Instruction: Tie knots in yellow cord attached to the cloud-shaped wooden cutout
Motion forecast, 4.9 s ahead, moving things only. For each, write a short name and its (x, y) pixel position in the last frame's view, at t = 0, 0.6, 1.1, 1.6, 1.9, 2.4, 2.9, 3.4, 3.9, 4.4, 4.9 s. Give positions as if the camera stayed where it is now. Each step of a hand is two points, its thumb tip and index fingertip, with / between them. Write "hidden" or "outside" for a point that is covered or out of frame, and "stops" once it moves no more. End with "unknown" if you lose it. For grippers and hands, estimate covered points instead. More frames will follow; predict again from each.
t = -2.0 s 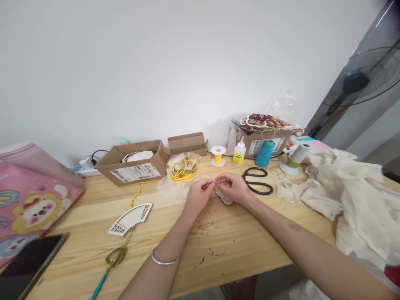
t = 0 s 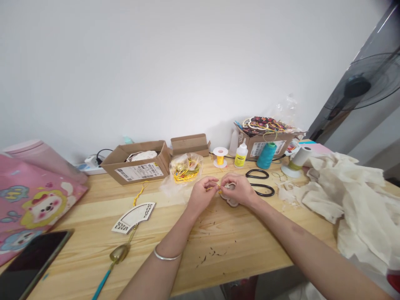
yellow cord: (219, 188) (221, 190) (222, 188) (222, 188) (215, 185) (212, 182) (215, 181) stops
left hand: (220, 186)/(219, 181) (220, 187)/(220, 181) (220, 187)/(220, 180) (218, 186)/(217, 180) (211, 182)/(211, 177) (212, 182)/(211, 176) (213, 181)/(212, 175) (218, 184)/(216, 182) stops
right hand: (223, 186)/(222, 188) (223, 188)/(224, 183) (225, 185)/(225, 184) (243, 172)/(242, 170) (261, 162)/(259, 160) (213, 184)/(211, 176) (217, 182)/(215, 184) (220, 183)/(217, 184) (221, 183)/(217, 181) (222, 179)/(219, 181) (223, 178)/(220, 178)

